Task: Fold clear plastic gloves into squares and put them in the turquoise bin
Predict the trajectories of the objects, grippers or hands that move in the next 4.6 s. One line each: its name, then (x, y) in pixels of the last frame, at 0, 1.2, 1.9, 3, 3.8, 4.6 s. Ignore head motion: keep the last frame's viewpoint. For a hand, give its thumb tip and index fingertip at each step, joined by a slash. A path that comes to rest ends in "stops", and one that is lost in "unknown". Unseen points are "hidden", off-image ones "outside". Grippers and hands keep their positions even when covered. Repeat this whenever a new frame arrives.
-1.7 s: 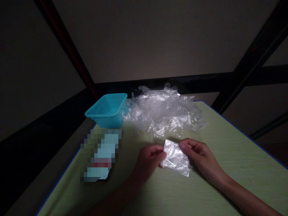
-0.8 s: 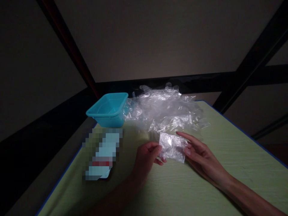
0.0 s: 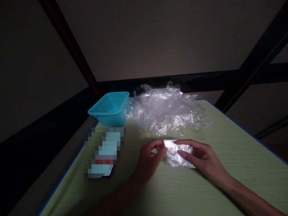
folded clear plastic glove: (178, 154) (174, 148) (179, 141) hidden (178, 142) (156, 125)
turquoise plastic bin: (110, 109) (110, 109) (110, 109) (107, 107) (115, 104) (127, 104)
left hand: (167, 149)/(167, 148) (168, 150)/(164, 136) (170, 156)/(167, 146) (117, 116)/(113, 116) (114, 118)/(115, 117) (123, 125)/(115, 123)
right hand: (177, 152)/(174, 144) (176, 153)/(171, 140) (180, 147)/(180, 133) unknown

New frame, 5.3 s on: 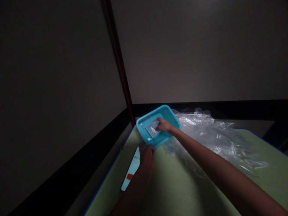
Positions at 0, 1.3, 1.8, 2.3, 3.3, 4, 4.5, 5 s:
folded clear plastic glove: hidden (151, 131) (153, 130) hidden hidden (159, 129) stops
left hand: (147, 140)/(146, 139) (152, 144)/(146, 140) (152, 144)/(145, 140) (152, 144)/(145, 140) (151, 143)/(146, 140) (150, 141)/(145, 139) (150, 140)/(145, 138) (149, 139)/(145, 140)

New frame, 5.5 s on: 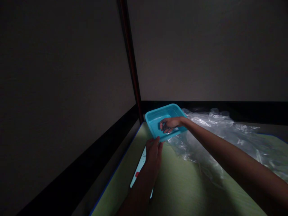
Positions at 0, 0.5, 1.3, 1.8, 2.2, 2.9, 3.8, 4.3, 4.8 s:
turquoise plastic bin: (166, 123) (166, 123) (166, 122) (157, 123) (155, 124) (155, 127) stops
left hand: (159, 137)/(156, 139) (158, 137)/(156, 139) (156, 136)/(155, 138) (153, 134)/(150, 136) (151, 134)/(148, 135) (180, 156)/(181, 146) (210, 187)/(217, 165) (220, 198)/(233, 176) (224, 203)/(244, 190)
right hand: (158, 130)/(158, 130) (160, 125)/(159, 125) (181, 123)/(178, 119) (170, 120)/(170, 119) unknown

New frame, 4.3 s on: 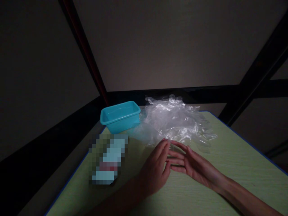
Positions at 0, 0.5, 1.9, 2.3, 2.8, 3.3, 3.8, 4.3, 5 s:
clear plastic glove: (151, 133) (152, 135) (152, 137) (160, 151) (177, 178) (177, 184) (177, 184) (177, 184) (175, 184)
pile of clear plastic gloves: (175, 121) (175, 121) (175, 121) (175, 121) (175, 121) (174, 119) (171, 114) (173, 116) (173, 116)
left hand: (166, 161)/(172, 142) (168, 164)/(179, 150) (131, 127)/(127, 122) (144, 132)/(139, 121) (163, 159)/(165, 155) (171, 154)/(173, 148) (168, 136)/(165, 128) (159, 150)/(163, 139) (154, 159)/(152, 165)
right hand: (185, 146)/(171, 143) (185, 149)/(172, 143) (187, 150)/(173, 144) (200, 143)/(189, 145) (199, 149)/(197, 164) (181, 145)/(174, 145) (171, 131)/(168, 129) (179, 143)/(174, 141) (188, 170)/(194, 175)

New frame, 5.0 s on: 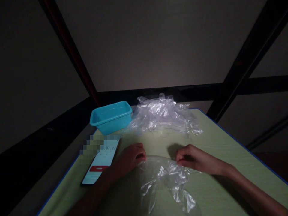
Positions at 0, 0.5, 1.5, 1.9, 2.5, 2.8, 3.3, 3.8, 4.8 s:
clear plastic glove: (165, 179) (166, 172) (159, 168) (161, 171) (167, 174) (165, 164) (167, 166) (168, 162) (166, 163)
left hand: (146, 157)/(144, 163) (148, 148)/(142, 158) (151, 156)/(146, 163) (154, 155)/(148, 168) (148, 155)/(148, 148) (141, 151)/(141, 140) (154, 164)/(158, 156) (158, 175)/(162, 157) (157, 175)/(161, 157)
right hand: (177, 165)/(182, 169) (177, 150)/(183, 158) (171, 175)/(168, 161) (172, 156)/(166, 157) (175, 146)/(175, 140) (181, 134)/(183, 131) (178, 178)/(177, 175) (180, 188)/(168, 190) (176, 184)/(170, 195)

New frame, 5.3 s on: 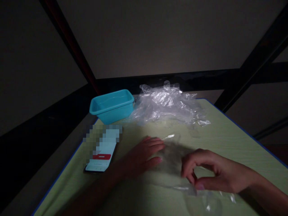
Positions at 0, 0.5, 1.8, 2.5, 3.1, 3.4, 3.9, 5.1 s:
clear plastic glove: (176, 168) (174, 165) (172, 155) (172, 156) (171, 155) (172, 153) (172, 152) (175, 154)
left hand: (163, 160)/(168, 149) (143, 124)/(155, 134) (150, 144)/(145, 127) (164, 176)/(169, 151) (158, 159)/(167, 147) (159, 153)/(164, 154) (156, 151)/(162, 148) (170, 178)/(172, 151)
right hand: (195, 188)/(186, 183) (184, 136)/(182, 131) (186, 134)/(184, 137) outside/(183, 206) (185, 198)/(185, 205) (182, 173)/(190, 186) (181, 155)/(185, 164) (186, 140)/(189, 146)

